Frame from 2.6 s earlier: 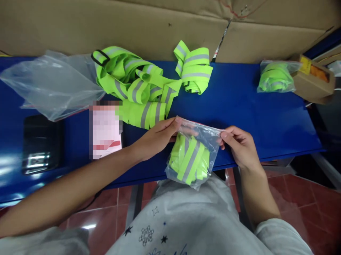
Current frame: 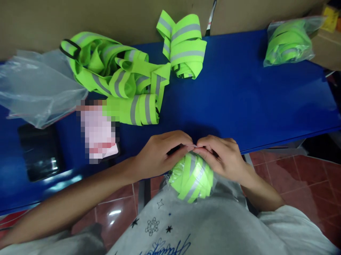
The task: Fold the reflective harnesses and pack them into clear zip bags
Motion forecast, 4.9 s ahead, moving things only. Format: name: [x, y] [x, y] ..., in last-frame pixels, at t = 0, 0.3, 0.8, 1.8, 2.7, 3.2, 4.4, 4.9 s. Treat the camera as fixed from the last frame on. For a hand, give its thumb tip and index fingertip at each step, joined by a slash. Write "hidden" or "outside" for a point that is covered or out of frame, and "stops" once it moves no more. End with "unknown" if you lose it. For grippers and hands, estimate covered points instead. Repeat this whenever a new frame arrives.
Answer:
clear zip bag with a folded neon harness: [191, 175] [189, 177] [197, 178] [264, 49] [276, 47] stops
neon reflective harness with black buckle: [136, 102] [136, 102] [136, 102] [136, 102] [136, 102] [154, 113] [191, 121] [189, 115]
empty clear zip bag: [40, 88] [40, 88] [40, 88] [40, 88] [19, 73] hidden hidden hidden
left hand: [191, 147]/[194, 149] [192, 148]/[193, 151] [197, 167]/[202, 142] [173, 124]/[179, 120] [42, 81]/[18, 58] [151, 127]/[147, 101] [184, 105]/[189, 88] [173, 98]/[175, 88]
right hand: [194, 151]/[196, 150] [194, 154]/[200, 156] [205, 152]/[216, 157] [260, 49]/[285, 31] [176, 114]/[170, 101] [173, 124]/[162, 108] [212, 156]/[207, 143] [199, 143]/[193, 131]

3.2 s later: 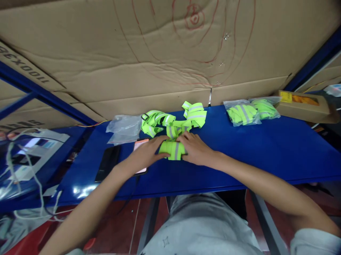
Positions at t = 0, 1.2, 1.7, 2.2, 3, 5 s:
neon reflective harness with black buckle: [173, 147] [196, 154] [196, 150] [205, 151] [195, 143] hidden
left hand: [170, 155]/[170, 140] [193, 143]/[197, 133] [186, 139]/[188, 133] [193, 139]/[198, 134] [234, 169]/[230, 156] unknown
right hand: [184, 155]/[178, 144] [207, 179]/[206, 170] [200, 171]/[197, 161] [228, 164]/[224, 156] [239, 161]/[226, 151] unknown

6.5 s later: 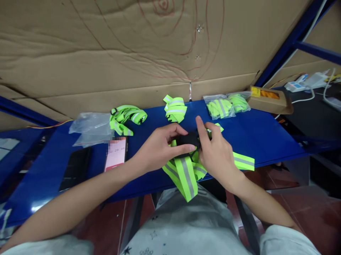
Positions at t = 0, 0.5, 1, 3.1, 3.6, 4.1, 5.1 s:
neon reflective harness with black buckle: [189, 163] [177, 165] [165, 167] [126, 145] [144, 133] [177, 110] [184, 143]
right hand: [205, 142]/[196, 115] [198, 144]/[192, 118] [197, 135]/[198, 134] [222, 132]/[221, 127] [216, 130]/[215, 114] [191, 37]/[168, 70] [184, 140]/[185, 132]

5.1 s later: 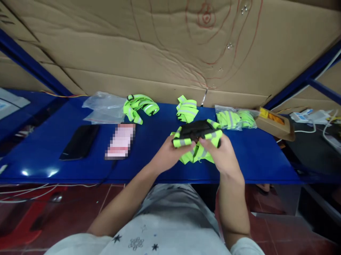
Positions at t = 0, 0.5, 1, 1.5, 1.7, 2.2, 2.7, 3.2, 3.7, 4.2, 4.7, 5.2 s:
neon reflective harness with black buckle: [196, 140] [195, 151] [195, 161] [183, 157] [184, 147] [194, 149] [192, 158] [191, 161] [184, 154] [180, 161] [204, 123] [204, 121]

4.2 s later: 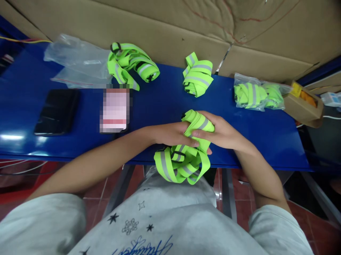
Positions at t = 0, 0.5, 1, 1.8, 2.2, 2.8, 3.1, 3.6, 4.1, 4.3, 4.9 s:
neon reflective harness with black buckle: [189, 147] [226, 98] [224, 95] [227, 94] [222, 95] [208, 102] [209, 102] [215, 96] [196, 122] [202, 118] [199, 127]
left hand: [206, 149]/[211, 148] [201, 126]/[201, 105] [194, 95]/[192, 89] [198, 108]/[195, 101] [188, 108]/[192, 98] [191, 110]/[182, 94] [190, 106]/[188, 99] [180, 98]/[182, 84] [206, 138]/[205, 122] [202, 137]/[199, 132] [206, 143]/[202, 139]
right hand: [194, 130]/[188, 117] [234, 87]/[233, 85] [244, 77]/[239, 81] [262, 71]/[236, 73] [251, 76]/[228, 79] [231, 90]/[216, 87] [234, 90]/[219, 87] [239, 85]/[226, 80] [204, 130]/[197, 109] [204, 123]/[203, 101] [204, 104]/[194, 108]

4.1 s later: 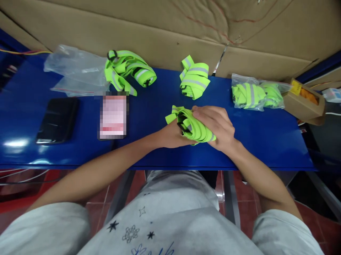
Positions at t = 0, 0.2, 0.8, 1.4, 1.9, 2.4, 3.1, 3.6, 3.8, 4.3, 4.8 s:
neon reflective harness with black buckle: [193, 125] [199, 121] [196, 131] [194, 134] [199, 125] [201, 125] [198, 125] [197, 125] [200, 125] [198, 124] [192, 118]
left hand: [204, 141]/[203, 124] [199, 140]/[197, 135] [203, 147]/[199, 143] [201, 147]/[204, 139] [204, 137]/[207, 128] [204, 141]/[200, 134] [202, 142]/[202, 135] [197, 143]/[200, 129] [200, 139]/[200, 120] [202, 144]/[195, 110] [200, 123]/[183, 101]
right hand: [200, 134]/[192, 114] [200, 127]/[199, 104] [200, 108]/[191, 111] [189, 136]/[186, 110] [198, 133]/[202, 99] [199, 119]/[199, 102] [206, 103]/[198, 107] [199, 107]/[195, 108] [200, 107]/[196, 109] [200, 105]/[194, 111] [194, 121]/[194, 97]

